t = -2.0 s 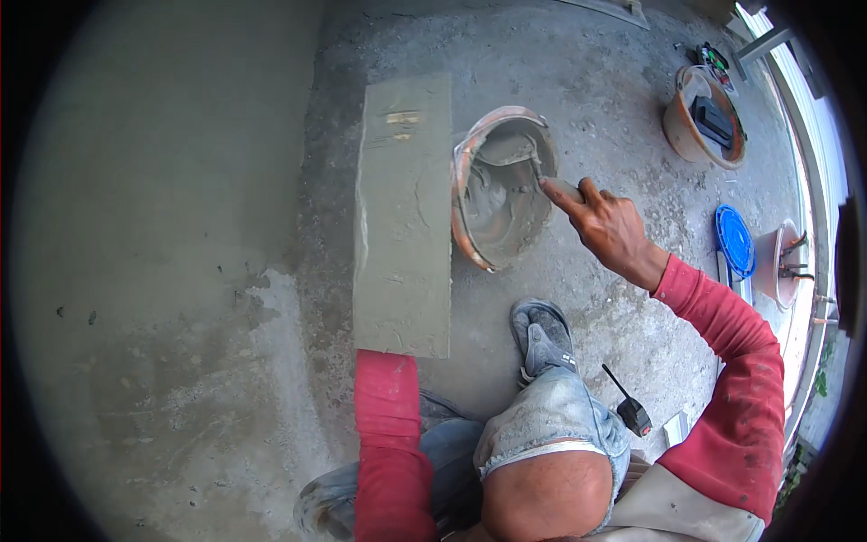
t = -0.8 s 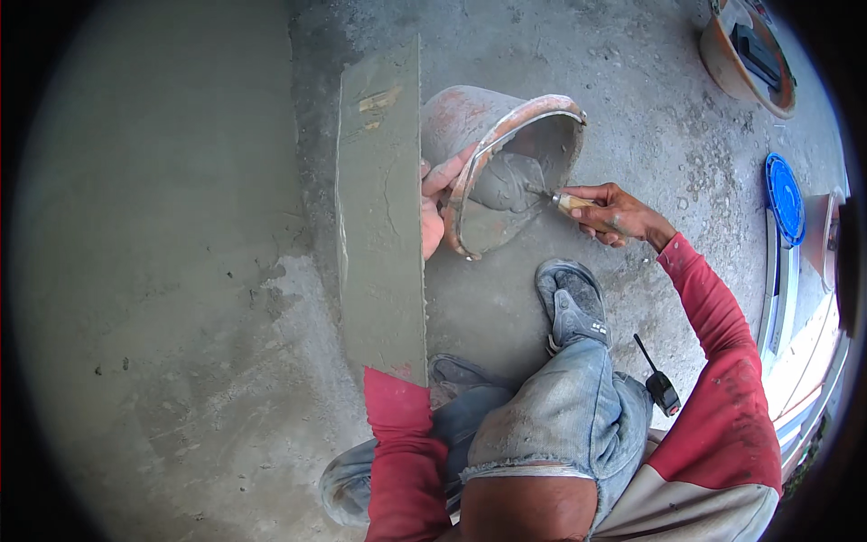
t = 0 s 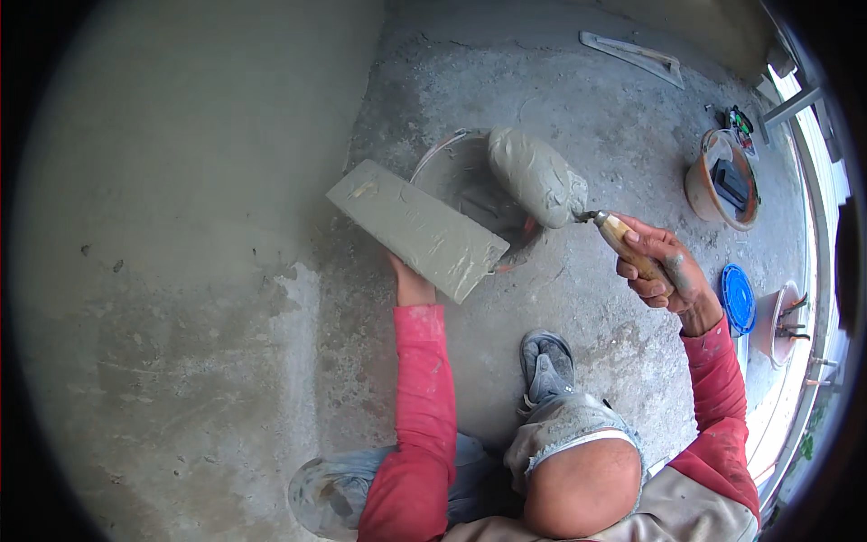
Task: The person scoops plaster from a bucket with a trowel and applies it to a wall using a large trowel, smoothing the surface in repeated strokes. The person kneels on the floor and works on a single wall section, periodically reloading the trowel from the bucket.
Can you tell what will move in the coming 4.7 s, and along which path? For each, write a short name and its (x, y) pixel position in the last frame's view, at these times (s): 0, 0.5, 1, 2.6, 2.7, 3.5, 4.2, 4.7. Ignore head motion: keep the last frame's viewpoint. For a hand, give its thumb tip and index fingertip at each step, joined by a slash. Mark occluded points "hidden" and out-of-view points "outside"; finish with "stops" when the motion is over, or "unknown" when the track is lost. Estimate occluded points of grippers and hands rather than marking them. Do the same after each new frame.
large rectangular plastering trowel with wooden handle: (417, 230) (426, 175) (418, 151) (341, 247) (320, 251) (146, 163) (228, 206) hidden
small pointed trowel with wooden handle: (576, 210) (528, 164) (544, 125) (524, 201) stops
left hand: (389, 227)/(409, 208) (406, 184)/(415, 159) (409, 178)/(404, 154) (332, 466)/(346, 461) outside/(293, 526) (303, 528)/(298, 515) (299, 534)/(294, 525) (294, 527)/(289, 518)
right hand: (629, 233)/(602, 216) (629, 196)/(587, 167) (632, 240)/(591, 193) (340, 245)/(331, 242) (322, 240)/(317, 238) unknown

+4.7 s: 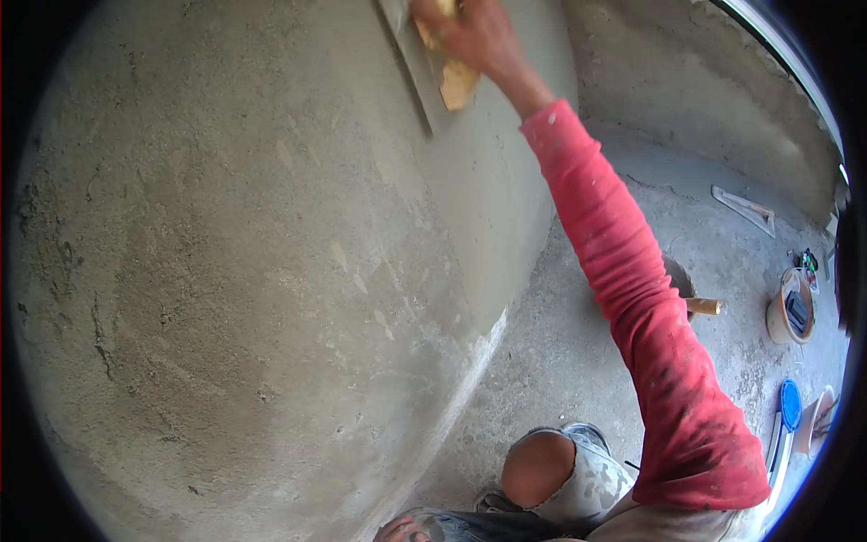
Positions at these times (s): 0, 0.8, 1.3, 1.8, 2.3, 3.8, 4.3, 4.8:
large rectangular plastering trowel with wooden handle: (433, 47) (504, 246) (516, 253) (525, 283) (532, 308) (524, 278) (533, 286) (493, 199)
right hand: (411, 4)/(436, 6) (506, 232)/(520, 242) (521, 240)/(509, 243) outside (546, 298)/(529, 296) (532, 264)/(524, 270) (545, 275)/(530, 279) (527, 133)/(505, 140)

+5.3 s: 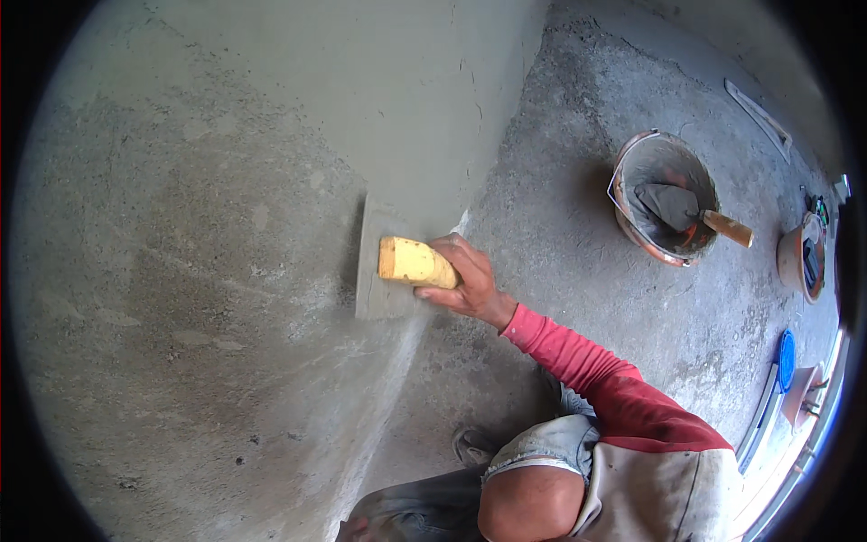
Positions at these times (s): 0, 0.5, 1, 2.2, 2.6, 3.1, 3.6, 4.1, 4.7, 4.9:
large rectangular plastering trowel with wooden handle: (402, 260) (492, 151) hidden hidden hidden hidden (478, 176) (461, 18) hidden outside
left hand: outside/(366, 525) outside/(369, 531) (383, 530)/(373, 514) (395, 485)/(388, 477) (385, 505)/(379, 497) (394, 509)/(387, 495) (387, 531)/(384, 516) (394, 515)/(382, 503) (384, 530)/(377, 515) (381, 521)/(373, 507)
right hand: (434, 255)/(449, 227) (509, 134)/(482, 135) unknown

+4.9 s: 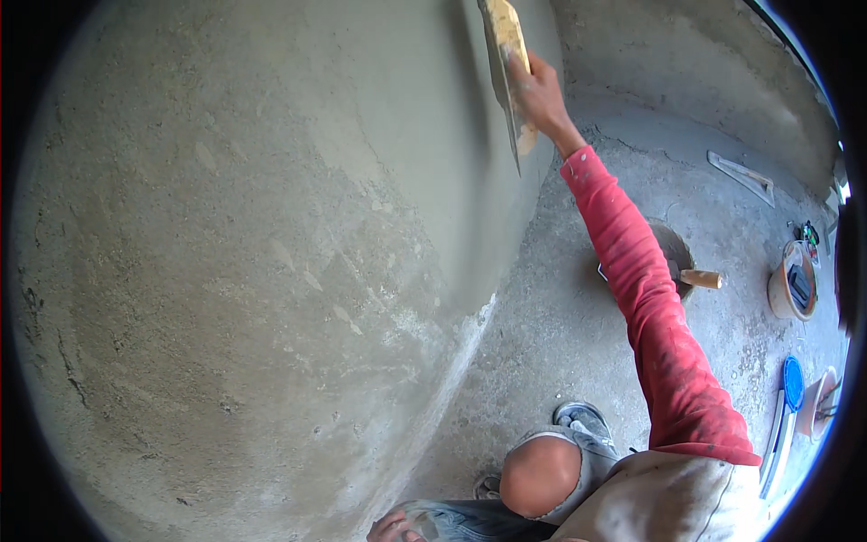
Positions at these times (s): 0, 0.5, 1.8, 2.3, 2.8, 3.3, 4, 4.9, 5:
large rectangular plastering trowel with wooden handle: (507, 70) (448, 31) (505, 160) outside (289, 30) outside (480, 189) (488, 204) (467, 142)
left hand: (408, 529)/(402, 519) (421, 510)/(411, 501) (414, 521)/(406, 510) (407, 525)/(402, 515) (417, 515)/(411, 506) (412, 500)/(406, 492) (413, 527)/(406, 518) outside/(403, 532) (411, 536)/(407, 527)
right hand: (504, 50)/(501, 59) (442, 6)/(472, 16) (515, 138)/(496, 149) unknown

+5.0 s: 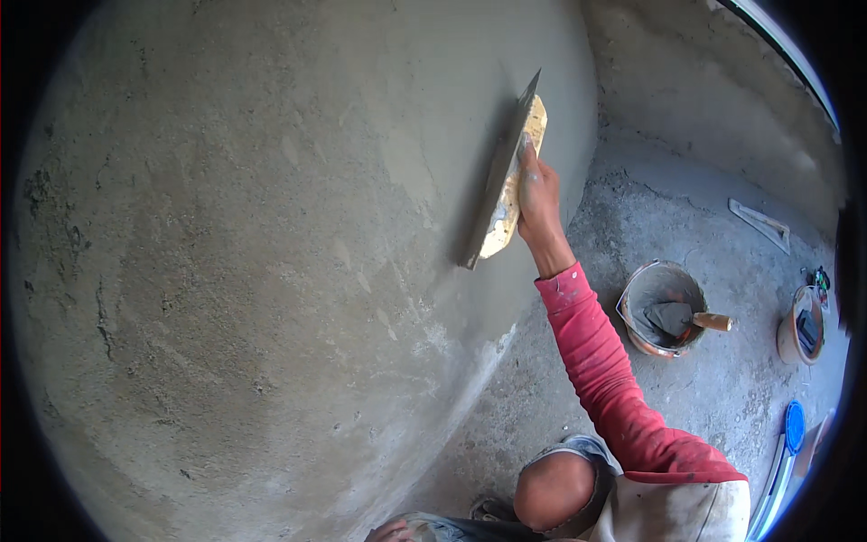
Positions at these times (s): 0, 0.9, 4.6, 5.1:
large rectangular plastering trowel with wooden handle: (509, 171) (417, 215) (480, 318) (512, 162)
left hand: (407, 538)/(404, 529) (419, 519)/(415, 514) unknown
right hand: (523, 140)/(500, 154) (426, 245)/(448, 209) (476, 332)/(487, 321) (530, 118)/(511, 141)

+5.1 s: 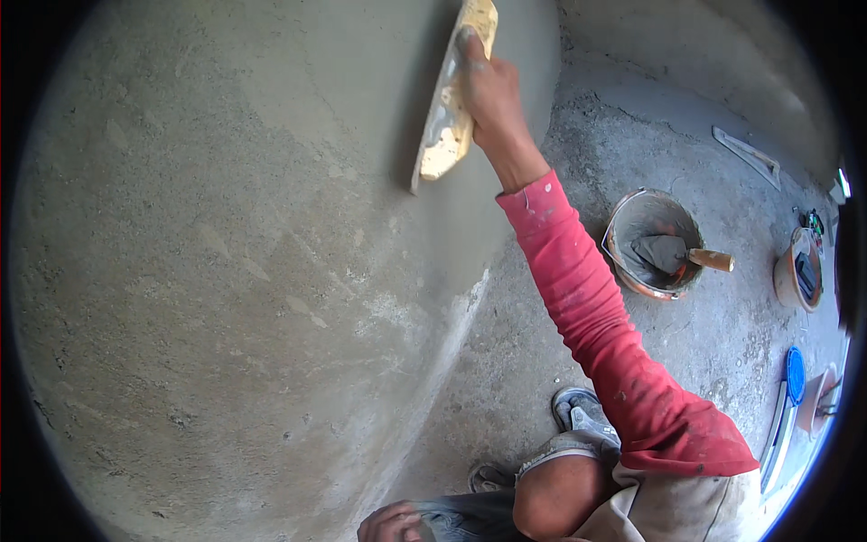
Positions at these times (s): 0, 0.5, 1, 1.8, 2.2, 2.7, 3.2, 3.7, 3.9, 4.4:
large rectangular plastering trowel with wooden handle: (451, 88) (601, 231) (558, 278) hidden hidden hidden hidden (650, 278) stops
small pointed trowel with wooden handle: (683, 255) (683, 255) (676, 257) (693, 283) (670, 307) (682, 285) (679, 287) (701, 288) (688, 311) (670, 322)
orange plaster bucket with wire handle: (653, 244) (653, 244) (653, 244) hidden hidden hidden hidden (698, 287) (694, 297) (700, 290)
left hand: (414, 529)/(411, 513) (605, 289)/(592, 234) (558, 258)/(573, 246) unknown
right hand: (467, 32)/(449, 64) (610, 230)/(578, 214) (698, 250)/(714, 248) (723, 315)/(710, 284) (704, 347)/(691, 313) (722, 320)/(705, 294) (712, 320)/(700, 291) (710, 323)/(714, 295) (696, 345)/(700, 324) (703, 329)/(692, 323)

